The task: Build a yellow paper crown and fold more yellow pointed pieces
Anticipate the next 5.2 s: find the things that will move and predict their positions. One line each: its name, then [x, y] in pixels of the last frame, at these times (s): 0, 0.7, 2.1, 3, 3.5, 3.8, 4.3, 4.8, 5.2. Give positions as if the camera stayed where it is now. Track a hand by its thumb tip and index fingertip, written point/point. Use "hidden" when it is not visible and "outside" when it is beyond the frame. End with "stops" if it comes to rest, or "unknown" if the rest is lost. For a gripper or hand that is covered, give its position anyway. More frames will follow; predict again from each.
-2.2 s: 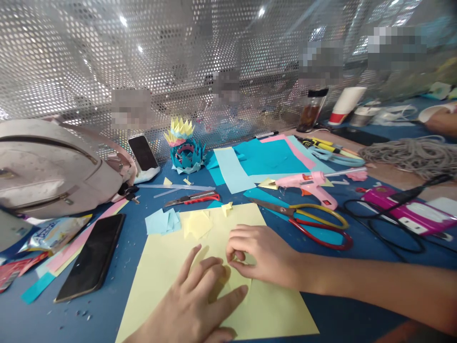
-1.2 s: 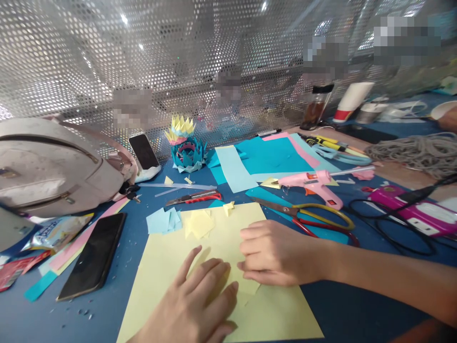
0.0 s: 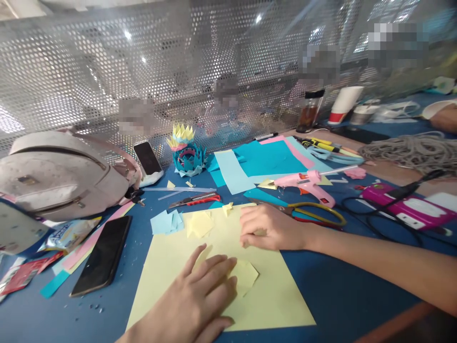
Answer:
small folded yellow paper piece: [241, 276] [242, 275] [241, 272] [236, 274] [244, 286] [240, 281] [233, 280] [230, 268] [225, 262]
left hand: [235, 319]/[237, 288] [235, 324]/[237, 283] [244, 341]/[244, 282] [232, 304]/[234, 269] [233, 305]/[244, 289] [242, 337]/[244, 293] [231, 323]/[234, 292] [241, 335]/[242, 293] [233, 307]/[233, 281]
right hand: [238, 243]/[249, 251] [241, 253]/[244, 256] [234, 260]/[236, 256] [245, 258]/[232, 261] [234, 253]/[235, 256] [236, 275]/[233, 269] [238, 287]/[240, 269] [239, 264]/[237, 258] [236, 263]/[239, 269]

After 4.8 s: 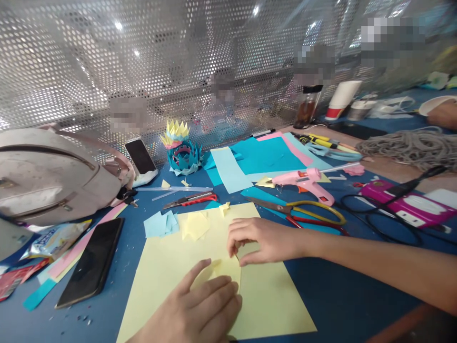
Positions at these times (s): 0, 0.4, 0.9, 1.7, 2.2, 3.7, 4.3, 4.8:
small folded yellow paper piece: [227, 272] [222, 267] [221, 263] [221, 262] [222, 262] [218, 269] stops
left hand: outside/[240, 299] [230, 317]/[230, 287] [235, 310]/[232, 278] [237, 310]/[235, 276] [238, 313]/[235, 277] [221, 297]/[231, 284] [223, 305]/[234, 287] [222, 307]/[235, 281]
right hand: [236, 268]/[234, 261] [233, 268]/[236, 274] [229, 268]/[236, 264] [233, 266]/[237, 262] [229, 260]/[234, 257] [225, 273]/[230, 267] [224, 284]/[229, 268] [221, 281]/[226, 266]

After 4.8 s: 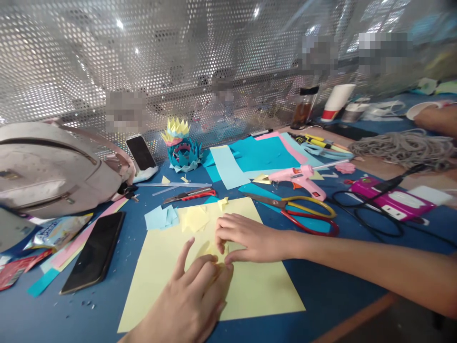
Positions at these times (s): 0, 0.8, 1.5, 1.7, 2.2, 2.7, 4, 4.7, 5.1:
left hand: [220, 289]/[233, 267] [226, 287]/[231, 265] [214, 283]/[231, 271] [215, 282]/[230, 271] [219, 284]/[231, 270] [206, 268]/[218, 249] [214, 276]/[222, 251] [210, 271]/[220, 260] [211, 271]/[223, 258]
right hand: [219, 267]/[224, 254] [230, 253]/[228, 250] [227, 240]/[226, 238] [227, 243]/[226, 241] [230, 257]/[232, 255] [231, 260]/[231, 259] [230, 256]/[232, 259] [231, 257]/[231, 259] [229, 252]/[230, 254]

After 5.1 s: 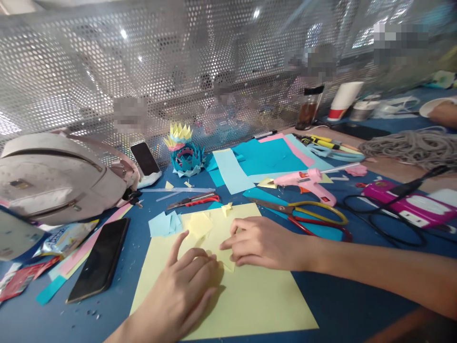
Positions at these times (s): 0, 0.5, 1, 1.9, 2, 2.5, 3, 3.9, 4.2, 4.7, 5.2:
left hand: [215, 283]/[227, 269] [218, 283]/[224, 266] [206, 280]/[225, 252] [211, 281]/[232, 263] [211, 283]/[231, 264] [211, 286]/[230, 266] [209, 289]/[231, 265] [211, 287]/[229, 267] [214, 287]/[230, 270] [215, 288]/[228, 269] [226, 305]/[236, 271]
right hand: [233, 262]/[235, 264] [234, 263]/[236, 266] [234, 265]/[234, 265] [235, 262]/[235, 264] [235, 262]/[233, 263] [231, 251]/[223, 247] [231, 244]/[226, 245] [226, 244]/[230, 247] [228, 245]/[229, 248] [236, 250]/[238, 251] [230, 248]/[235, 245]

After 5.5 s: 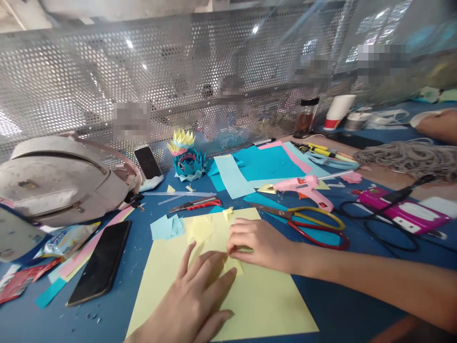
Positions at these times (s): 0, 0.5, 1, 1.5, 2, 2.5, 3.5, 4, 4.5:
small folded yellow paper piece: [233, 263] [233, 262] [234, 263] [235, 263] [235, 263] [235, 265] [241, 267] stops
left hand: [229, 309]/[238, 274] [229, 308]/[239, 272] [220, 294]/[230, 277] [221, 297]/[231, 276] [215, 288]/[233, 273] [219, 296]/[231, 282] [243, 329]/[240, 274] outside/[242, 280] [247, 330]/[244, 280]
right hand: [229, 253]/[233, 255] [235, 246]/[233, 253] [236, 258]/[237, 262] [235, 260]/[236, 262] [235, 252]/[233, 256] [239, 263]/[238, 264] [244, 260]/[250, 263] [244, 273]/[245, 273] [239, 269]/[246, 269]

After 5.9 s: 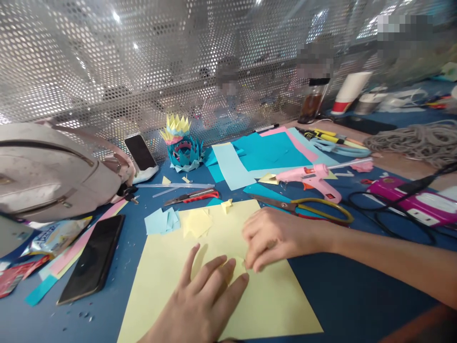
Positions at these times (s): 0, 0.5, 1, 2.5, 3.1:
small folded yellow paper piece: [239, 266] [239, 265] [239, 270] [238, 270] [229, 276]
left hand: outside/[247, 277] outside/[246, 277] outside/[248, 281] [237, 331]/[238, 282] outside/[238, 291]
right hand: [248, 273]/[248, 270] [248, 260]/[247, 262] [242, 263]/[244, 265] [243, 274]/[244, 268] [245, 284]/[239, 275]

